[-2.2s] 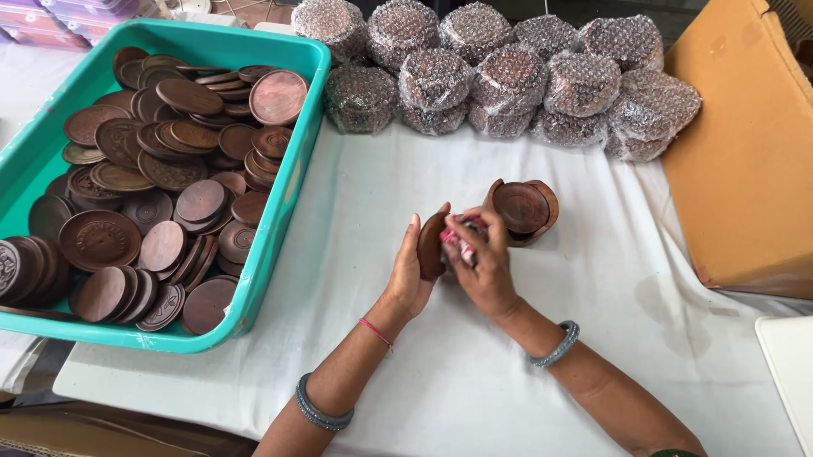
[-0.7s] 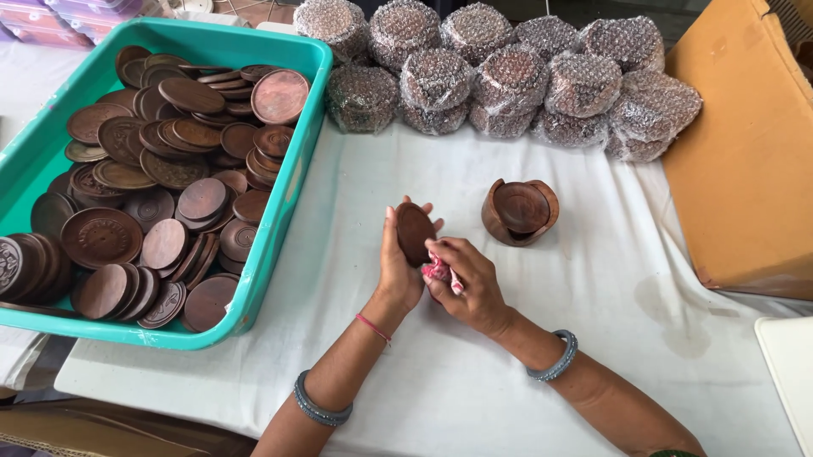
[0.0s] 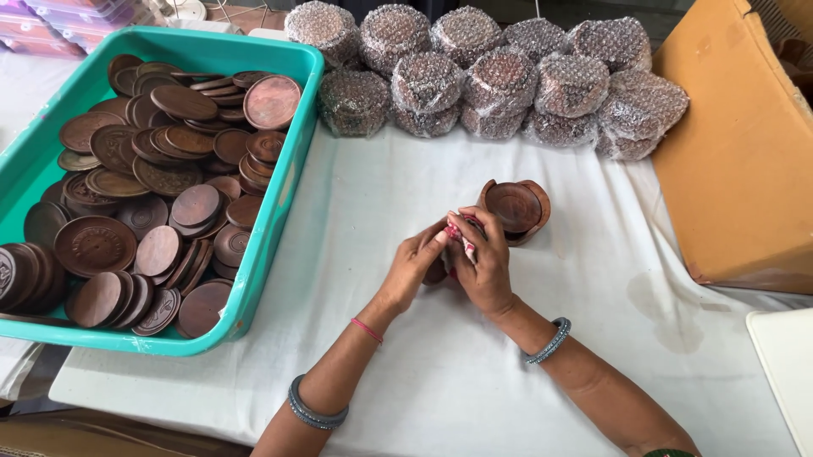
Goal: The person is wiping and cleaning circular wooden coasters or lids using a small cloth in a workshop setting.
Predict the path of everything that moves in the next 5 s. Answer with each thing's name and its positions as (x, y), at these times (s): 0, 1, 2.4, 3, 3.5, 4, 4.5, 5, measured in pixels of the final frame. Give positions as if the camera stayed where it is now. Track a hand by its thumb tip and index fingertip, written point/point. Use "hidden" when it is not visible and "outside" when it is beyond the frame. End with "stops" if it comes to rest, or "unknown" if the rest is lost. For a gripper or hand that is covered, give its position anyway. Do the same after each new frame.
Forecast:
pink and white cloth: (461, 236) (430, 265) (438, 288) (439, 291) (436, 285) (423, 279) (427, 278) (430, 279)
reddish carved wooden coaster: (436, 264) (512, 207) (528, 205) (524, 204) (481, 207) (174, 206) (179, 214) (179, 214)
left hand: (442, 230)/(450, 221) (499, 196)/(486, 178) (518, 245)/(525, 169) (515, 239)/(512, 177) (486, 253)/(477, 165) (208, 233)/(150, 176) (198, 252)/(164, 234) (147, 259)/(130, 252)
right hand: (448, 238)/(448, 213) (430, 259)/(423, 246) (441, 271)/(444, 276) (438, 264)/(447, 277) (430, 269)/(434, 252) (412, 270)/(413, 248) (417, 272)/(418, 251) (418, 272)/(421, 251)

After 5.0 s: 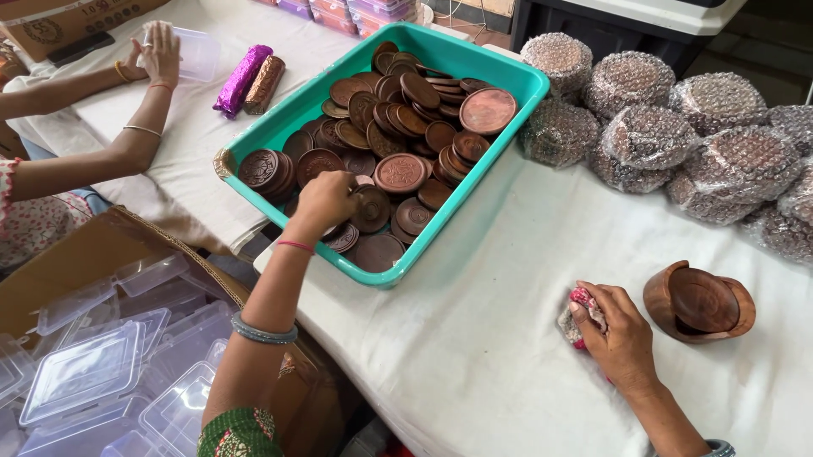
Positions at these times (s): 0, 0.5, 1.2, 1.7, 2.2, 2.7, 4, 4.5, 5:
pink and white cloth: (579, 317) (581, 317) (579, 317) (581, 316) (583, 317) (580, 319) (641, 295) (632, 280) (663, 305)
dark wooden coaster with sticker: hidden hidden hidden hidden hidden hidden (593, 262) (597, 273) (611, 287)
greyish wooden coaster with concentric circles: hidden hidden hidden (325, 192) (325, 216) stops
left hand: (360, 198)/(351, 188) (329, 177)/(324, 171) (324, 204)/(313, 195) (311, 176)/(312, 165) (324, 180)/(323, 169) (345, 146)/(348, 143) (573, 226)/(614, 231) (580, 235)/(630, 247) (600, 249)/(640, 259)
right hand: (572, 305)/(580, 288) (573, 306)/(580, 289) (574, 305)/(580, 287) (574, 305)/(582, 286) (574, 305)/(581, 287) (571, 306)/(579, 287) (627, 285)/(652, 264) (609, 284)/(654, 252) (648, 312)/(687, 281)

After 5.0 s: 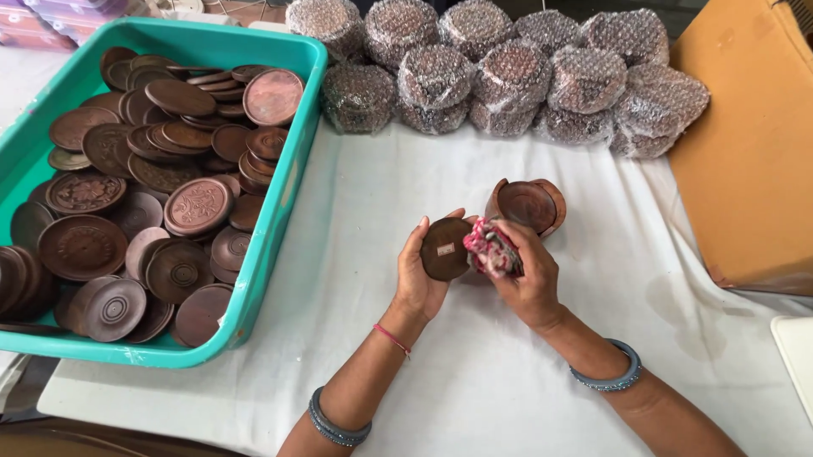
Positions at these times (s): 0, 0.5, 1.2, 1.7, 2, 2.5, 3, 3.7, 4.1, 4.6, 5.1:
pink and white cloth: (490, 248) (477, 256) (480, 248) (460, 271) (483, 264) (482, 269) (491, 271) (486, 262) (479, 258) (453, 289) (482, 249)
dark wooden coaster with sticker: (447, 249) (458, 262) (459, 262) (439, 243) (435, 239) (441, 242) (448, 246) (442, 251) (453, 260) (446, 247) (456, 259)
left hand: (422, 219)/(461, 210) (429, 223)/(480, 216) (428, 225)/(477, 217) (412, 213)/(447, 201) (399, 208)/(432, 196) (409, 210)/(442, 203) (413, 213)/(453, 211) (406, 220)/(452, 203) (443, 226)/(475, 217) (421, 219)/(467, 212) (445, 227)/(482, 231)
right hand: (484, 258)/(498, 219) (474, 272)/(479, 234) (471, 261)/(477, 225) (453, 293)/(448, 256) (479, 249)/(474, 225) (475, 255)/(472, 237) (482, 257)/(484, 240) (474, 268)/(491, 234) (467, 258)/(475, 231) (453, 295)/(438, 265) (473, 252)/(482, 226)

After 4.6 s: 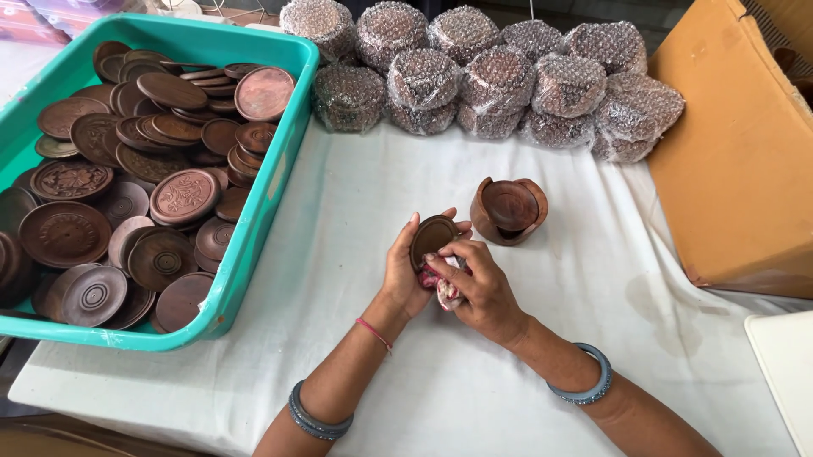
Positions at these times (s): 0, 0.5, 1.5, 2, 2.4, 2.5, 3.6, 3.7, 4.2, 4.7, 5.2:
pink and white cloth: (441, 284) (470, 246) (435, 295) (440, 299) (444, 302) (445, 305) (428, 299) (428, 296) (428, 298) (429, 295) (451, 255)
dark wooden coaster with sticker: (434, 242) (444, 256) (441, 205) (510, 207) (522, 205) (519, 205) (504, 197) stops
dark brown carved wooden coaster: hidden hidden hidden hidden hidden hidden hidden hidden hidden (109, 163) (386, 225)
left hand: (411, 214)/(456, 210) (434, 223)/(471, 229) (422, 192)/(423, 185) (501, 194)/(487, 178) (504, 231)/(505, 179) (502, 231)/(503, 181) (50, 172)/(45, 165) (73, 165)/(66, 162) (117, 165)/(107, 168) (65, 162)/(63, 146) (366, 212)/(365, 205)
right hand: (441, 291)/(427, 260) (461, 248)/(470, 223) (435, 304)/(434, 284) (433, 302)/(438, 286) (435, 300)/(440, 290) (435, 300)/(441, 293) (422, 314)/(419, 280) (422, 313)/(417, 279) (419, 312)/(413, 278) (421, 310)/(417, 278) (442, 257)/(448, 232)

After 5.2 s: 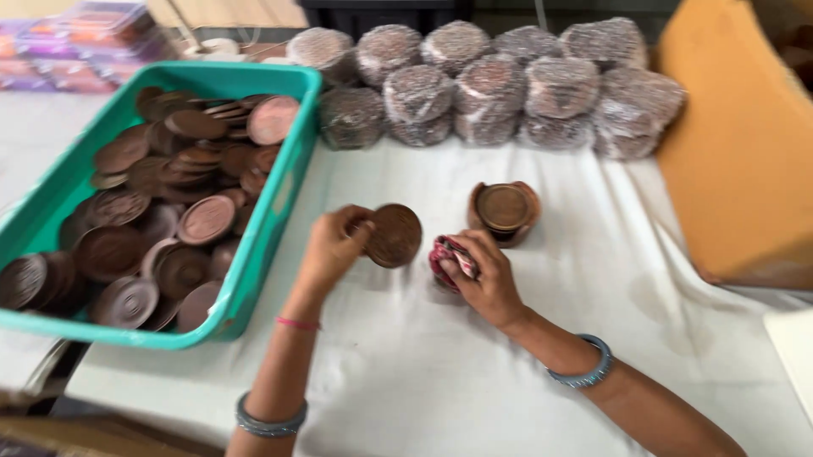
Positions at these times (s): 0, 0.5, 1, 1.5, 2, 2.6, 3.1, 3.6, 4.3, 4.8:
pink and white cloth: (451, 260) (446, 270) (468, 239) (473, 242) (474, 242) (453, 272) (456, 259) (459, 252) stops
dark brown carved wooden coaster: (393, 235) (451, 244) (463, 271) (435, 238) (439, 251) (433, 247) (441, 267) stops
left hand: (372, 223)/(373, 216) (429, 226)/(454, 229) (457, 261)/(458, 230) (425, 250)/(418, 203) (412, 224)/(452, 215) (414, 220)/(446, 215) (429, 224)/(457, 220) stops
right hand: (442, 262)/(448, 239) (435, 274)/(438, 251) (461, 246)/(467, 221) (467, 236)/(475, 220) (459, 245)/(472, 219) (441, 284)/(437, 264) (456, 270)/(446, 243) (452, 253)/(455, 231) (451, 256)/(455, 230) (452, 248)/(457, 227)

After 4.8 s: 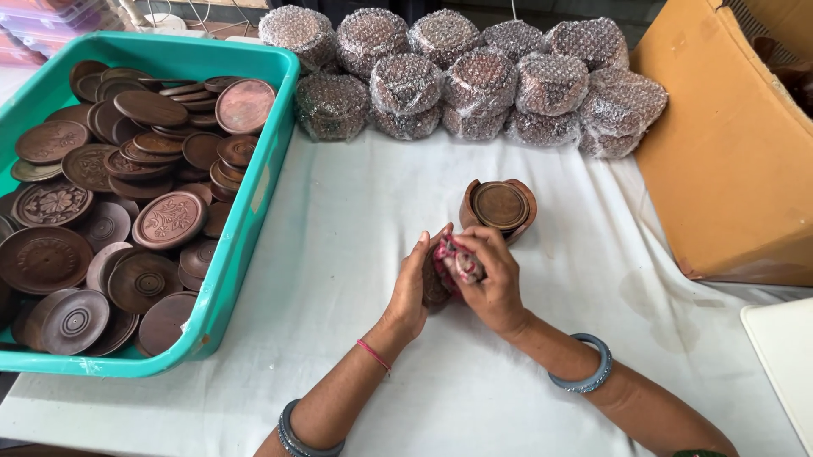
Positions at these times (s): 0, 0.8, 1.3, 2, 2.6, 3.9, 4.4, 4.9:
pink and white cloth: (457, 260) (453, 270) (456, 263) (448, 281) (453, 265) (432, 304) (441, 279) (445, 272)
dark brown carved wooden coaster: (436, 275) (425, 267) (430, 267) (417, 261) (425, 265) (420, 259) (429, 267) (429, 267)
left hand: (422, 231)/(453, 227) (418, 228)/(446, 229) (418, 229)/(451, 234) (404, 223)/(436, 227) (413, 227)/(443, 233) (398, 226)/(436, 228) (414, 230)/(449, 236) (418, 230)/(449, 238)
right hand: (448, 259)/(454, 237) (447, 277)/(447, 249) (447, 263)/(452, 239) (435, 286)/(437, 266) (448, 269)/(446, 242) (419, 309)/(420, 288) (431, 287)/(430, 258) (444, 273)/(439, 247)

